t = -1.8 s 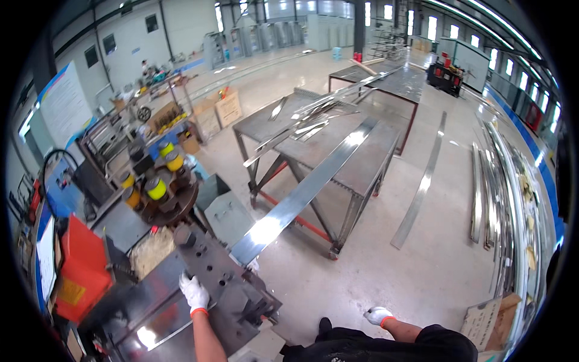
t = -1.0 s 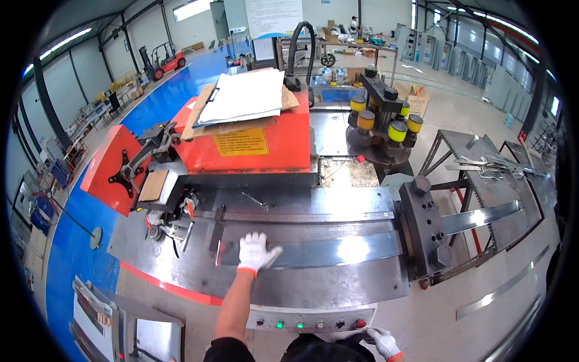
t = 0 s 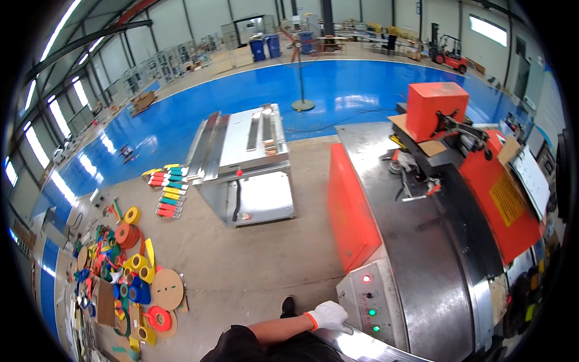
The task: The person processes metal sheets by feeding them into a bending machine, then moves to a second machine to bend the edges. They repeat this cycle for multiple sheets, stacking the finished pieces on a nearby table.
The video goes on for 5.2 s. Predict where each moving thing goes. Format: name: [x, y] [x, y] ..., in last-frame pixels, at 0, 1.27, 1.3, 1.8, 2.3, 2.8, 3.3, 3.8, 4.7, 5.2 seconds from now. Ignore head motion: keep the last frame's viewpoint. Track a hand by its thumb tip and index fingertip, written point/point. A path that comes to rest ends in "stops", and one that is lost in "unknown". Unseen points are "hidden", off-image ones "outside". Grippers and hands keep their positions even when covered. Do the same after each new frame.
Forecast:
wide silver metal strip: [371, 349] [212, 205] [212, 202] [217, 161] [216, 148] [216, 148] [216, 148] [216, 148] [216, 148] hidden
left hand: [350, 332]/[335, 320] [189, 266]/[189, 279] [190, 262]/[189, 277] [202, 194]/[201, 206] [204, 181]/[195, 183] [220, 182]/[224, 182] [121, 192]/[116, 163] [81, 309]/[58, 287] [140, 311]/[150, 307] [214, 346]/[211, 344]
right hand: [398, 360]/[390, 349] [212, 230]/[211, 228] [211, 225]/[211, 225] [213, 177]/[221, 181] [218, 179]/[221, 183] [245, 203]/[250, 206] [268, 269]/[268, 271] [273, 302]/[275, 304] outside outside

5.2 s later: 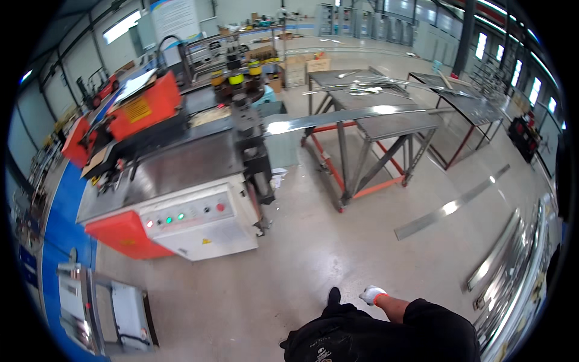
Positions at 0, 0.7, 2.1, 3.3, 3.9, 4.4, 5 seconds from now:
long wide silver metal strip: [348, 115] [348, 115] [317, 123] [317, 126] [299, 131] [269, 138] [219, 152]
left hand: [243, 360]/outside [263, 267]/[258, 265] [307, 68]/[309, 70] [290, 132]/[291, 135] [278, 137]/[277, 140] [286, 134]/[289, 140] [278, 135]/[281, 139]
right hand: [360, 296]/[367, 300] [363, 238]/[365, 243] [315, 115]/[319, 118] [332, 116]/[341, 121] [316, 117]/[326, 122] [293, 119]/[300, 123] [311, 121]/[320, 122]

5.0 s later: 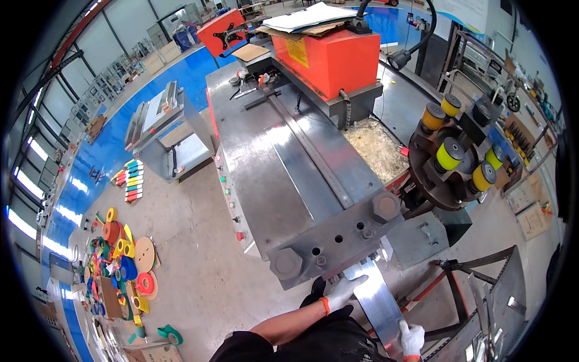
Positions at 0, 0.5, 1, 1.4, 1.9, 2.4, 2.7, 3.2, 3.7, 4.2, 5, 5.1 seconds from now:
long wide silver metal strip: [318, 201] [337, 194] [308, 171] [302, 158] [309, 164] [310, 166] [332, 180] [327, 169] [340, 175] [315, 152] [307, 150] [307, 151]
left hand: [367, 282]/[369, 283] [283, 199]/[278, 172] [304, 208]/[295, 181] [300, 199]/[291, 172] [300, 200]/[292, 171] [301, 195]/[293, 169] [292, 191]/[287, 163] [299, 183]/[288, 158] [316, 167]/[309, 148] [320, 167]/[312, 145] [312, 163]/[309, 148] [316, 165]/[314, 149]
right hand: [401, 324]/[405, 332] [391, 291]/[396, 306] [405, 332]/[409, 343] [402, 323]/[406, 334] [403, 318]/[405, 332] [400, 305]/[404, 316] [367, 319]/[396, 296] [374, 317]/[395, 290] [375, 320]/[393, 291] [370, 308]/[386, 283] [345, 328]/[372, 308] [342, 335]/[370, 317]

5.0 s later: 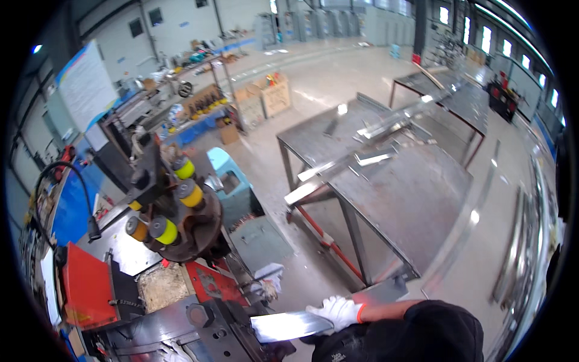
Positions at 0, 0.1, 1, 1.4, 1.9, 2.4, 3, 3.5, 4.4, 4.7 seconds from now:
long wide silver metal strip: [158, 357] [159, 357] outside outside outside outside outside outside outside outside
short silver metal offcut: [327, 317] [337, 317] [368, 232] [356, 197] [358, 190] stops
left hand: [175, 348]/[161, 347] [176, 346]/[162, 344] outside outside [192, 341]/[171, 340] [199, 331]/[179, 326] [219, 337]/[214, 329] [166, 357]/[152, 349] outside outside
right hand: [329, 327]/[307, 308] [338, 328]/[317, 308] [376, 239]/[353, 226] [375, 203]/[354, 194] [348, 295]/[338, 285] outside/[369, 354] outside outside outside outside

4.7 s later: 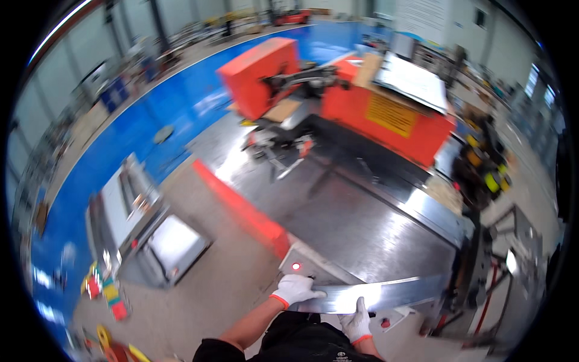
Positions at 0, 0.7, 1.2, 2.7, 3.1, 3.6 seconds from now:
long wide silver metal strip: [366, 297] [235, 325] [150, 308] [103, 228] stops
left hand: [324, 296]/[306, 288] [204, 342]/[199, 347] outside [117, 264]/[123, 275] [109, 254]/[114, 260] [115, 260]/[115, 265]
right hand: [362, 298]/[351, 294] [276, 296]/[268, 295] [161, 301]/[161, 301] [115, 259]/[126, 260] [134, 253]/[140, 257] [244, 181]/[252, 181]

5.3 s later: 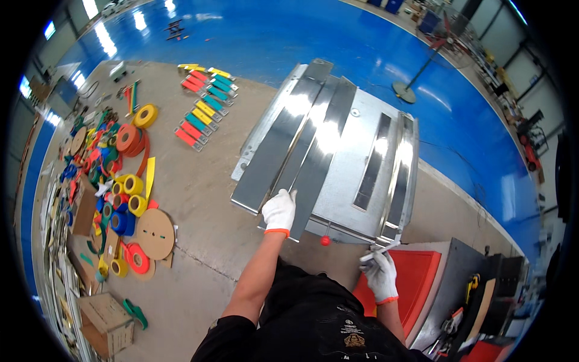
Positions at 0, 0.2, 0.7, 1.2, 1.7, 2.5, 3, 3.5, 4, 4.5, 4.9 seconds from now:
long wide silver metal strip: [317, 163] [320, 161] [330, 162] stops
marker pen: [380, 251] [372, 252] [362, 234] [356, 213] [352, 208] [351, 216] [307, 245] [295, 272] [285, 169] [279, 154] [279, 146]
white cigarette: hidden hidden hidden hidden hidden [201, 223] [261, 232] [264, 248] [226, 246] [198, 244] [180, 242]
left hand: [295, 191]/[284, 201] [296, 191]/[284, 201] [305, 208]/[294, 208] [319, 257]/[316, 233] outside/[427, 355] [210, 286]/[199, 240] [247, 245]/[256, 227] [237, 264]/[256, 252] [167, 280]/[175, 271] [171, 261]/[180, 254] [177, 251]/[187, 241]
right hand: [377, 254]/[375, 248] [371, 252]/[367, 250] [356, 234]/[352, 238] [347, 213]/[340, 210] [350, 204]/[340, 204] [350, 211]/[339, 211] [300, 242]/[290, 242] [316, 277]/[297, 274] [286, 166]/[284, 164] [278, 148]/[278, 148] [281, 141]/[280, 142]

